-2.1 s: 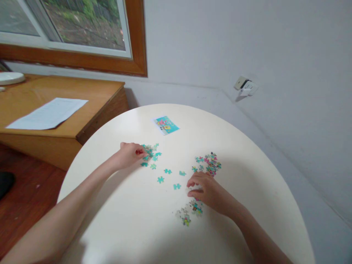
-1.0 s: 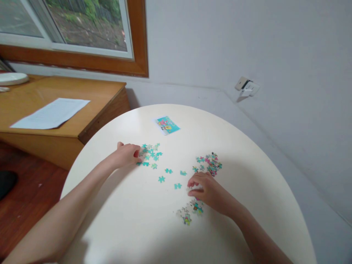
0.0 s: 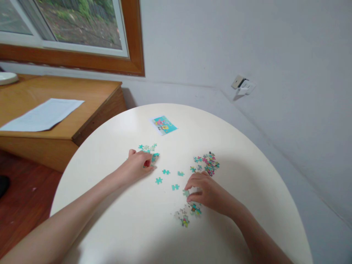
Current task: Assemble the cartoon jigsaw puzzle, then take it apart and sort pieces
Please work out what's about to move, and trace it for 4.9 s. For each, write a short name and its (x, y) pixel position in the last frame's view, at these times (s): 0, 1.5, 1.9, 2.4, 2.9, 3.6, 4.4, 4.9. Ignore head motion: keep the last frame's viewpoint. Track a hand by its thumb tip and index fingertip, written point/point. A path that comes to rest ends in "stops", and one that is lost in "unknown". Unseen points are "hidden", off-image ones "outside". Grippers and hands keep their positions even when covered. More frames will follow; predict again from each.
teal puzzle piece: (175, 187) (171, 186) (169, 184) (169, 184) (169, 184) (163, 182) (156, 179) (155, 179)
multicolored puzzle piece: hidden hidden hidden (188, 181) (188, 183) (198, 172) hidden hidden
left hand: (153, 167)/(147, 168) (169, 188)/(172, 185) (154, 170)/(158, 174) (162, 172)/(162, 177) (165, 173)/(164, 179) (167, 181)/(168, 184) (157, 167)/(161, 172) (150, 162)/(155, 166)
right hand: (187, 197)/(186, 194) (195, 182)/(194, 179) (195, 182)/(196, 182) (190, 182)/(193, 185) (190, 183)/(192, 188) (198, 172)/(197, 175) (184, 178)/(178, 172) (182, 177)/(179, 176)

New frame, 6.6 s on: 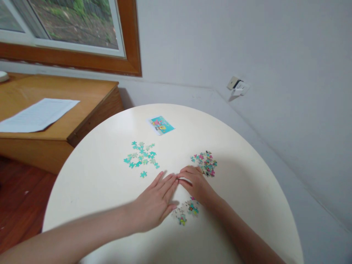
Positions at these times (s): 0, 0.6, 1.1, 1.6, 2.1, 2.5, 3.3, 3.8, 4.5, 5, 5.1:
teal puzzle piece: hidden hidden (194, 199) (179, 179) (180, 179) (177, 175) hidden hidden hidden hidden hidden
pink and teal puzzle piece: hidden hidden hidden (195, 199) (195, 199) (195, 199) (183, 183) (193, 173) hidden hidden hidden
left hand: (178, 206)/(179, 182) (167, 189)/(160, 169) (165, 188)/(159, 168) (167, 188)/(160, 168) (176, 199)/(179, 174) (180, 206)/(184, 183) (165, 185)/(160, 167) (174, 197)/(179, 184) (178, 238)/(188, 223) (178, 222)/(186, 213) (179, 218)/(186, 210)
right hand: (178, 178)/(176, 179) (194, 211)/(191, 204) (190, 198)/(193, 202) (179, 178)/(180, 184) (186, 171)/(184, 177) (189, 180)/(191, 183) (184, 186)/(185, 185) (193, 173)/(196, 176) (195, 188)/(198, 189) (184, 179)/(187, 185) (185, 178)/(186, 184)

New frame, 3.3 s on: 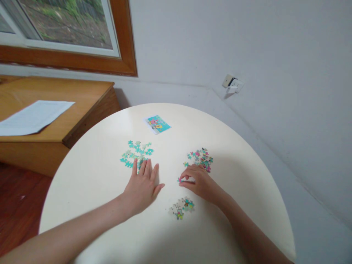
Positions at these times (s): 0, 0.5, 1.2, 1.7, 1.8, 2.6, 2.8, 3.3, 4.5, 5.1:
pink and teal puzzle piece: (180, 180) (190, 169) hidden hidden hidden hidden hidden hidden hidden hidden
dark multicolored puzzle piece: hidden hidden hidden hidden hidden (186, 201) (186, 201) (186, 201) (184, 180) (184, 181)
left hand: (162, 182)/(157, 165) (171, 193)/(176, 181) (175, 232)/(184, 217) (176, 217)/(183, 208) (176, 213)/(183, 206) (172, 195)/(178, 191) (173, 198)/(178, 194) (175, 210)/(181, 203) (172, 196)/(171, 196) (171, 196)/(170, 195)
right hand: (181, 183)/(181, 181) (190, 170)/(193, 172) (191, 184)/(194, 185) (181, 175)/(184, 182) (182, 175)/(183, 180) (187, 174)/(184, 176) (186, 176)/(184, 177) (188, 173)/(188, 177) (185, 181)/(186, 185) (186, 176)/(190, 179)

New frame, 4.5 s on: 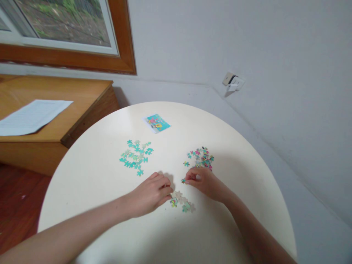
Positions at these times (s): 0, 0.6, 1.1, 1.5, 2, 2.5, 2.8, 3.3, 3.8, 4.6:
dark multicolored puzzle piece: (184, 180) (184, 180) (187, 171) hidden hidden hidden hidden hidden hidden hidden
yellow patterned puzzle piece: (174, 202) (174, 202) (174, 202) (174, 202) (174, 203) (175, 201) (179, 182) (180, 181) (187, 174) hidden
teal puzzle piece: hidden hidden hidden (164, 192) (165, 193) (165, 183) (163, 182) (163, 180) (157, 174) (149, 166)
left hand: (172, 196)/(171, 196) (171, 196)/(170, 195) (171, 194)/(166, 191) (166, 181)/(163, 187) (163, 192)/(164, 193) (165, 180)/(165, 184) (163, 176)/(163, 180) (163, 181)/(163, 180) (152, 167)/(153, 170) (174, 207)/(176, 196)
right hand: (185, 181)/(186, 185) (187, 176)/(190, 179) (188, 172)/(190, 174) (176, 201)/(177, 192) (175, 210)/(171, 202) (173, 207)/(175, 207) (179, 180)/(179, 182) (179, 178)/(180, 178) (186, 175)/(187, 178) (179, 183)/(177, 179)

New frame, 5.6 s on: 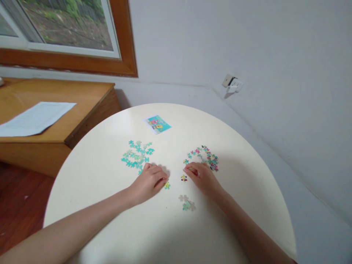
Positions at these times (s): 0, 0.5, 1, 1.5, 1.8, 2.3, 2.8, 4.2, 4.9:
yellow and black puzzle piece: (184, 178) (184, 177) (193, 169) hidden hidden hidden hidden hidden hidden
yellow-green puzzle piece: (167, 186) (166, 186) (166, 183) (169, 176) (170, 174) (186, 166) hidden hidden hidden
pale green puzzle piece: hidden hidden hidden hidden hidden hidden (190, 206) (183, 185) (183, 184)
left hand: (167, 179)/(166, 183) (169, 189)/(168, 187) (168, 183)/(167, 185) (165, 177)/(168, 181) (166, 179)/(173, 180) (173, 204)/(183, 203) (174, 203)/(182, 195) (165, 176)/(169, 178) (177, 205)/(181, 207)
right hand: (184, 169)/(185, 172) (181, 180)/(182, 177) (190, 167)/(190, 170) (176, 180)/(175, 182) (175, 184)/(169, 179) (186, 170)/(181, 170) (185, 170)/(182, 171) (183, 184)/(186, 187) (181, 180)/(186, 182)

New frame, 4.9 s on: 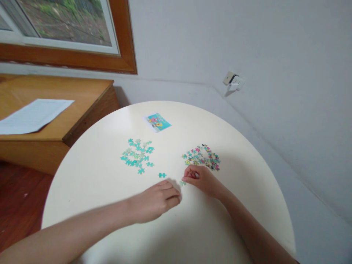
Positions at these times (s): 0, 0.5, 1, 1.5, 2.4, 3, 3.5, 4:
left hand: (176, 204)/(181, 205) (171, 182)/(171, 187) (155, 171)/(162, 174) (154, 171)/(160, 175) (178, 206)/(188, 183) (163, 173)/(157, 157) (170, 189)/(171, 168) (154, 166)/(157, 154)
right hand: (181, 179)/(186, 180) (183, 177)/(185, 180) (181, 175)/(182, 179) (177, 181)/(172, 181) (190, 164)/(186, 162) (192, 163)/(188, 164) (191, 164)/(187, 163) (200, 158)/(196, 155)

